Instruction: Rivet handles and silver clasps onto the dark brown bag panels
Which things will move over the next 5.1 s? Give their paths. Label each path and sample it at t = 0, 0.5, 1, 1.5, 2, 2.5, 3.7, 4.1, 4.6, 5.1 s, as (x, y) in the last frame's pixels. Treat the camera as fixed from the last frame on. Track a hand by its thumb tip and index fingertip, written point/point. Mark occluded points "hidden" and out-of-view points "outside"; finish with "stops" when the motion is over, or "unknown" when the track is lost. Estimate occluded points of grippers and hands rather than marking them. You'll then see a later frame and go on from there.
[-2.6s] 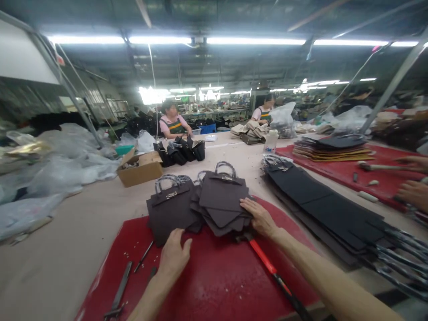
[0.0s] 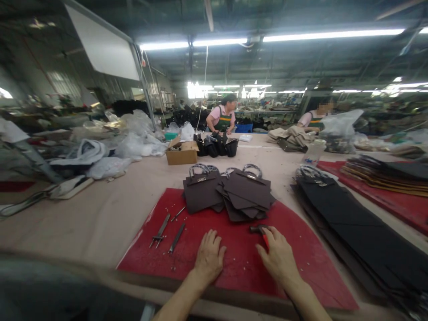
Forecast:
claw hammer with orange and black handle: (267, 243) (305, 268) (313, 272) (307, 270) stops
dark brown bag panel with handle and silver clasp: (247, 189) (247, 189) (251, 190) (255, 193) (227, 271) (220, 287) (220, 285) (220, 283) stops
two-pronged metal punch: (161, 231) (161, 231) (161, 231) (161, 231) (161, 231) (161, 231) (161, 231) (161, 224) (165, 228) (179, 250)
left hand: (220, 246)/(220, 237) (224, 205)/(224, 200) (240, 194)/(228, 184) (237, 188)/(233, 188) (200, 289)/(185, 300) (188, 312)/outside (169, 235)/(165, 238) (162, 231)/(154, 234) (171, 233)/(170, 230) (189, 254)/(190, 250)
right hand: (262, 240)/(262, 227) (299, 264)/(295, 262) (304, 267)/(304, 262) (298, 265)/(301, 260) (297, 264)/(301, 260) (261, 255)/(263, 243) (208, 261)/(209, 245) stops

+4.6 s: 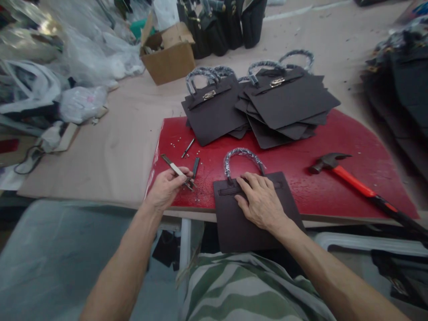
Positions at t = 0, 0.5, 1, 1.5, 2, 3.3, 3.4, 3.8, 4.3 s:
two-pronged metal punch: (178, 171) (203, 191) (206, 197) (207, 202) (208, 200) (208, 191) (207, 191) (209, 193) (210, 188)
left hand: (187, 176)/(186, 171) (215, 193)/(215, 189) (218, 197)/(217, 192) (215, 198)/(217, 195) (217, 196)/(219, 192) (217, 192)/(220, 190) stops

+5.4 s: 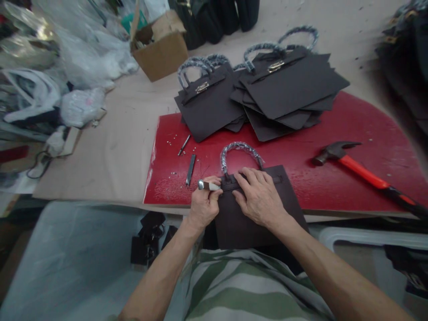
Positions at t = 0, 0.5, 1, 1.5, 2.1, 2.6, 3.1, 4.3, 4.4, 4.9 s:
claw hammer with orange and black handle: (372, 179) (372, 179) (372, 194) (355, 217) (312, 192) (295, 194) (297, 190) (274, 181) stops
dark brown bag panel with handle and silver clasp: (256, 209) (259, 213) (259, 215) (258, 215) (258, 217) (259, 219) (259, 219) (258, 214) (258, 213) (255, 210)
two-pronged metal punch: (211, 186) (213, 184) (215, 182) (216, 180) (221, 180) (220, 180) (222, 178) (211, 192) (210, 197) (209, 198)
right hand: (236, 190)/(235, 175) (329, 172)/(334, 163) (351, 181)/(358, 184) (347, 213)/(353, 226) (312, 221)/(333, 237) (291, 215)/(310, 228) (289, 214)/(308, 228) (271, 183)/(276, 195) stops

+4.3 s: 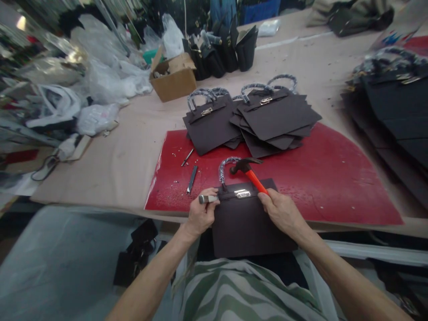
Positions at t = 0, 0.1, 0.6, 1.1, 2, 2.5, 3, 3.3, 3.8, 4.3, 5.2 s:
claw hammer with orange and black handle: (265, 193) (265, 193) (265, 194) (264, 193) (264, 193) (268, 191) (320, 198) (321, 195) (323, 201) stops
dark brown bag panel with handle and silver clasp: (250, 220) (250, 219) (248, 216) (248, 215) (247, 217) (247, 219) (250, 223) (250, 223) (244, 224) stops
two-pronged metal punch: (209, 199) (209, 203) (208, 204) (208, 200) (185, 188) (194, 192) (206, 187) (208, 187) (214, 185) (239, 183) (238, 182)
left hand: (215, 200)/(217, 198) (214, 200)/(216, 198) (214, 201)/(216, 197) (216, 199)/(217, 196) (198, 190)/(198, 188) (205, 195)/(206, 192) (214, 191)/(215, 187) (216, 191)/(217, 187) (223, 190)/(222, 184) (248, 188)/(249, 184) (247, 188)/(249, 184)
right hand: (261, 193)/(266, 204) (261, 193)/(266, 203) (259, 194)/(265, 203) (259, 194)/(265, 203) (259, 194)/(266, 203) (261, 190)/(266, 202) (315, 195)/(314, 202) (308, 204)/(309, 203) (270, 213)/(276, 206) (275, 210)/(273, 208) (266, 198)/(264, 188)

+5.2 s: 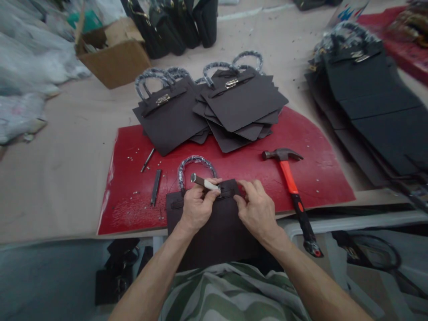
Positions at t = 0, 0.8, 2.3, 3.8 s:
dark brown bag panel with handle and silver clasp: (214, 228) (217, 228) (220, 231) (209, 253)
two-pronged metal punch: (207, 184) (212, 187) (218, 189) (196, 189)
left hand: (217, 189)/(219, 184) (221, 192)/(223, 187) (226, 193)/(228, 188) (213, 194)/(210, 189)
right hand: (239, 195)/(237, 184) (240, 194)/(238, 189) (247, 205)/(242, 198) (227, 221)/(223, 206)

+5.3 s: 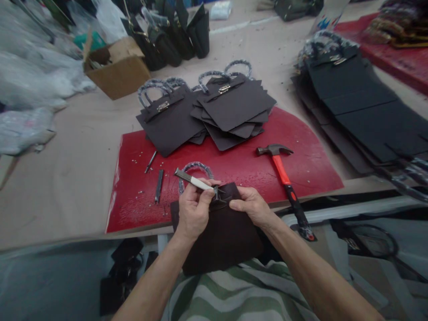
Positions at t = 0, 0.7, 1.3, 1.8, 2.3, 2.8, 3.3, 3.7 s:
dark brown bag panel with handle and silver clasp: (216, 232) (219, 241) (220, 238) (220, 237) (221, 237) (220, 235) (217, 231) (217, 230)
two-pronged metal punch: (198, 183) (202, 180) (197, 179) (202, 191) (204, 197) (204, 197) (205, 204) (204, 198)
left hand: (213, 187)/(211, 184) (216, 184)/(214, 182) (213, 182)/(210, 181) (217, 194)/(214, 190) (218, 199)/(216, 194) (217, 198)/(215, 193) (217, 201)/(215, 197) (216, 197)/(216, 193)
right hand: (232, 204)/(222, 195) (232, 222)/(227, 211) (231, 213)/(225, 207) (231, 211)/(226, 205) unknown

